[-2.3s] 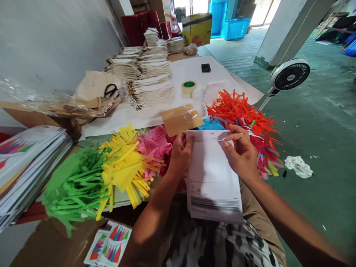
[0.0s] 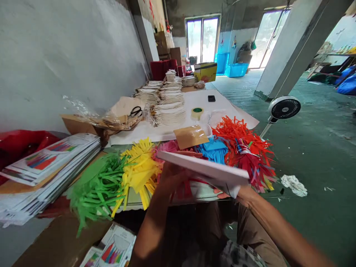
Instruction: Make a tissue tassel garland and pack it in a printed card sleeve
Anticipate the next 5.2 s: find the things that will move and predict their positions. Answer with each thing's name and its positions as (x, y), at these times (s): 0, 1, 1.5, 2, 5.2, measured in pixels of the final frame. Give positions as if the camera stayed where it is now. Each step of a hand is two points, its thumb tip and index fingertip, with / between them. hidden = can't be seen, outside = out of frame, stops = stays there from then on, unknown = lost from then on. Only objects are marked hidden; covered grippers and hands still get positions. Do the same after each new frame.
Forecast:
printed card sleeve: (205, 171) (208, 165) (210, 172) (199, 168) (229, 173)
multicolored tissue tassel garland: (254, 165) (254, 165) (254, 165) (275, 152) (251, 223)
left hand: (192, 166)/(186, 159) (203, 142)/(201, 150) (228, 161)/(227, 159) (225, 183)/(224, 179) (225, 175)/(221, 172)
right hand: (215, 175)/(212, 176) (233, 183)/(228, 171) (250, 152)/(239, 150) (278, 172)/(267, 167) (256, 213)/(243, 206)

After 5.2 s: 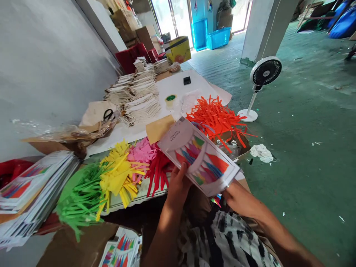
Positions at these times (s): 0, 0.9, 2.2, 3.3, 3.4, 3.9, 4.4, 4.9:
printed card sleeve: (199, 157) (199, 161) (202, 188) (207, 212) (207, 214) (206, 214) (206, 215) (209, 210)
left hand: (187, 163)/(189, 159) (192, 171)/(192, 165) (200, 195)/(191, 185) (193, 201)/(187, 192) (192, 202)/(187, 193) (186, 202)/(186, 200) (188, 194)/(184, 180) (192, 190)/(195, 182)

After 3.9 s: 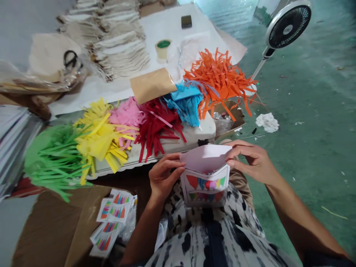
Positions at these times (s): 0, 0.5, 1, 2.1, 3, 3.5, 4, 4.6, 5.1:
printed card sleeve: (206, 178) (205, 179) (209, 175) (210, 174) (218, 180) (221, 183) (223, 184) (224, 176) (220, 173)
left hand: (184, 167)/(184, 165) (186, 159)/(182, 145) (190, 156)/(195, 148) (207, 147)/(212, 147) (197, 153)/(208, 150) (203, 158)/(211, 158) (204, 159)/(213, 159) (198, 155)/(204, 156) (201, 161)/(204, 159)
right hand: (227, 162)/(227, 161) (225, 160)/(220, 145) (221, 151)/(219, 147) (225, 148)/(215, 146) (234, 156)/(220, 154) (231, 161)/(219, 161) (232, 165)/(219, 163) (242, 162)/(244, 147) (231, 170)/(232, 162)

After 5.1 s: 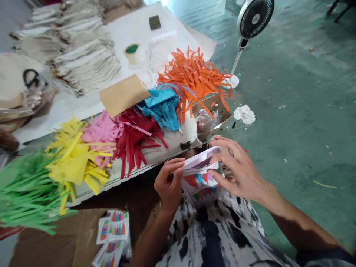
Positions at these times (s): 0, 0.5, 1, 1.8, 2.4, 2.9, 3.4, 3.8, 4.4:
printed card sleeve: (201, 177) (200, 179) (198, 183) (202, 181) (203, 177) (203, 177) (199, 179) (196, 183) (192, 185)
left hand: (181, 167)/(184, 165) (187, 179)/(183, 173) (198, 169)/(186, 174) (200, 167)/(218, 155) (196, 169)/(209, 158) (201, 172)/(202, 157) (199, 168)/(199, 161) (197, 171)/(195, 160) (187, 179)/(182, 170)
right hand: (212, 171)/(211, 164) (211, 175)/(217, 166) (205, 179)/(210, 167) (208, 175)/(209, 145) (211, 166)/(208, 152) (211, 161)/(213, 153) (206, 164)/(202, 156) (209, 165)/(203, 159) (210, 170)/(203, 165)

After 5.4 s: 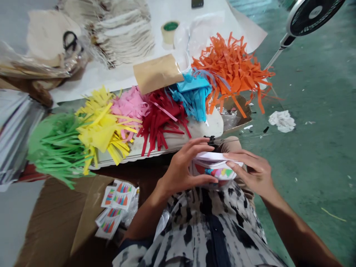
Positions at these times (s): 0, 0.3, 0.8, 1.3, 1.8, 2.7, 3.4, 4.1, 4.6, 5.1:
printed card sleeve: (216, 170) (216, 172) (216, 174) (215, 176) (204, 174) (198, 177) (193, 174) (199, 167) (194, 121) (199, 86)
left hand: (216, 180)/(214, 150) (214, 171)/(217, 160) (214, 177)/(217, 159) (217, 178)/(210, 165) (206, 169)/(204, 156) (197, 169)/(203, 159) (195, 165)/(191, 152) (189, 155)/(188, 139) (168, 83)/(174, 62) (204, 100)/(175, 64)
right hand: (230, 164)/(225, 156) (229, 171)/(223, 163) (222, 171)/(216, 162) (222, 173)/(214, 164) (214, 169)/(203, 157) (212, 168)/(207, 164) (205, 160)/(198, 152) (220, 143)/(215, 136) (242, 77)/(239, 44) unknown

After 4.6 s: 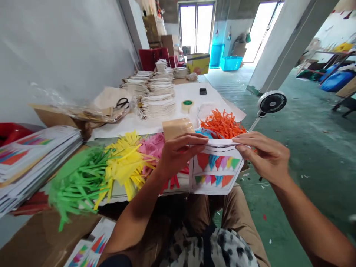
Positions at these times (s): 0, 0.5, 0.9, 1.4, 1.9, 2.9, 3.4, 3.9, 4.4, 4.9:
printed card sleeve: (215, 167) (220, 153) (229, 157) (225, 159) (229, 165) (160, 199) (176, 183) (201, 188) (209, 187) (208, 187)
brown sticker sheet: (178, 128) (178, 128) (178, 128) (178, 128) (178, 128) (178, 128) (178, 131) (214, 149) (213, 150) (211, 150)
left hand: (204, 148)/(208, 141) (222, 159)/(212, 146) (222, 156)/(214, 154) (217, 153)/(218, 144) (221, 153)/(235, 144) (147, 162)/(144, 155) (169, 156)/(168, 153) (200, 158)/(200, 157) (211, 155)/(210, 155) (209, 153)/(208, 154)
right hand: (236, 147)/(234, 141) (241, 147)/(237, 141) (236, 161)/(240, 148) (236, 154)/(241, 150) (237, 151)/(242, 149) (207, 130)/(204, 131) (188, 123)/(191, 122) (231, 148)/(231, 147) (212, 139)/(208, 138) (211, 141)/(208, 140)

